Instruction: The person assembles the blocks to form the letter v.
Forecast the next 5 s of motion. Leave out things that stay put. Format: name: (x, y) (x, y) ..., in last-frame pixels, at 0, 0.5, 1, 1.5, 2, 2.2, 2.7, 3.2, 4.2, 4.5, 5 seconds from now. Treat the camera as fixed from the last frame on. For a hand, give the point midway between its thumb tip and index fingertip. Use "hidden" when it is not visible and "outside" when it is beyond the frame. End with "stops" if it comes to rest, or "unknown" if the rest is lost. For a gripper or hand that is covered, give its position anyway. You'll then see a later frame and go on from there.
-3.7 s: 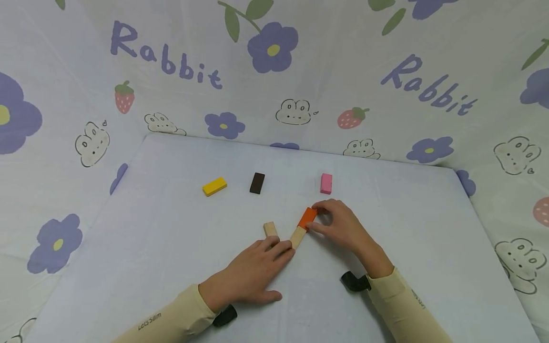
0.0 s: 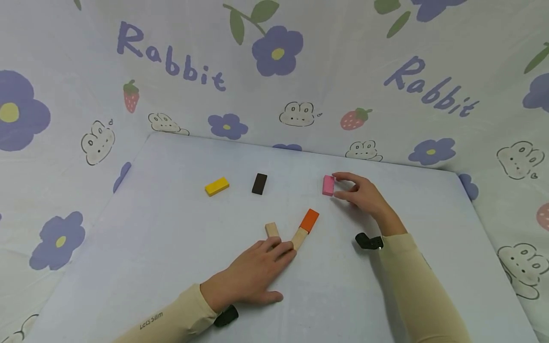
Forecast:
pink block: (329, 185) (328, 185) (328, 185) (329, 185) (329, 187) (329, 187) (329, 191) (328, 193) (324, 198) stops
right hand: (333, 183) (332, 183) (332, 183) (333, 182) (333, 184) (333, 185) (333, 189) (333, 191) (328, 195) stops

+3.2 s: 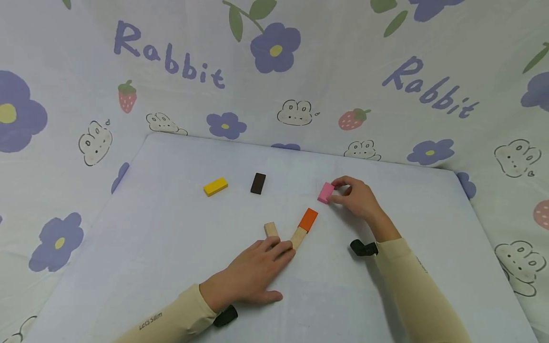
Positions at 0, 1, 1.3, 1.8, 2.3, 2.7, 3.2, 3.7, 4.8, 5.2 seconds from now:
pink block: (326, 192) (322, 197) stops
right hand: (331, 190) (326, 194) (325, 194) (323, 195) (321, 197) (320, 197) (320, 198) (320, 196) (335, 185) (336, 187)

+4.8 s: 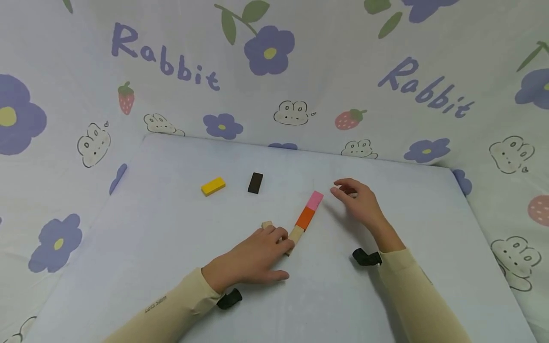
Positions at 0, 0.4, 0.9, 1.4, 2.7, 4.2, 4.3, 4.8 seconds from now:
left hand: (292, 254) (287, 237) (263, 205) (256, 190) (262, 177) (262, 181) stops
right hand: (332, 185) (333, 187) (319, 207) (302, 224) (278, 250) stops

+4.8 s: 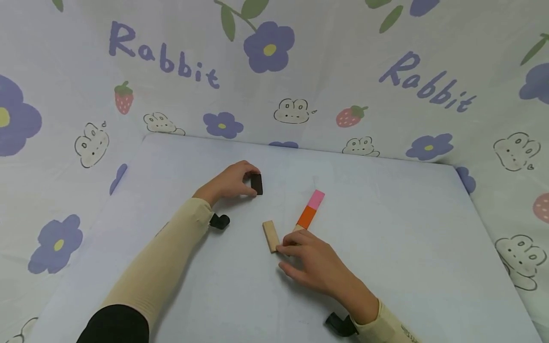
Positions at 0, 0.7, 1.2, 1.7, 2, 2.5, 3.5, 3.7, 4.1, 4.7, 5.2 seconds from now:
dark brown block: (256, 184) (256, 185) (257, 185) (255, 190) (256, 192) (257, 192) (262, 200) (262, 202) (263, 207) stops
left hand: (264, 183) (263, 183) (264, 185) (262, 188) (263, 191) (264, 191) (269, 199) (269, 201) (271, 204) stops

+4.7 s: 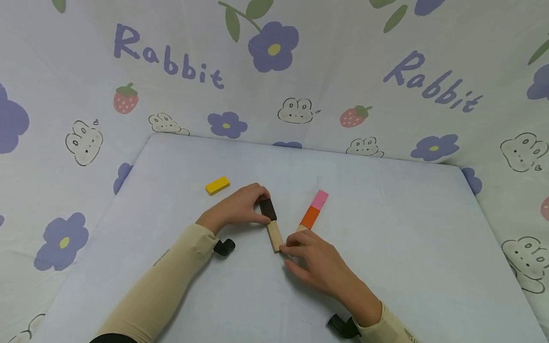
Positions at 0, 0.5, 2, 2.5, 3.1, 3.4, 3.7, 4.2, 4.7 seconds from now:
left hand: (275, 207) (275, 208) (259, 184) (243, 180) (227, 179) (227, 180) (227, 181) (228, 182) (232, 183)

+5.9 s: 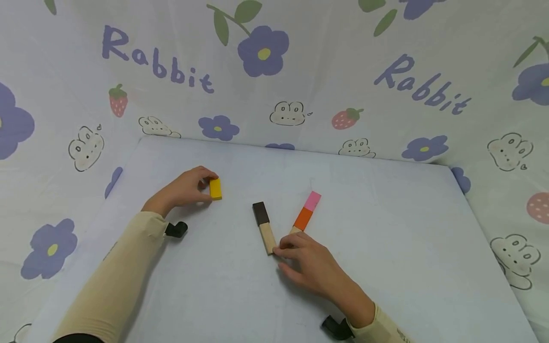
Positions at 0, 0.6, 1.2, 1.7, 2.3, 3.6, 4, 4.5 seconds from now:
yellow block: (215, 189) (218, 189) (220, 187) (225, 188) (231, 187) (247, 188) (250, 190) (253, 192)
left hand: (225, 187) (226, 188) (228, 186) (233, 186) (239, 186) (253, 187) (256, 189) (259, 190)

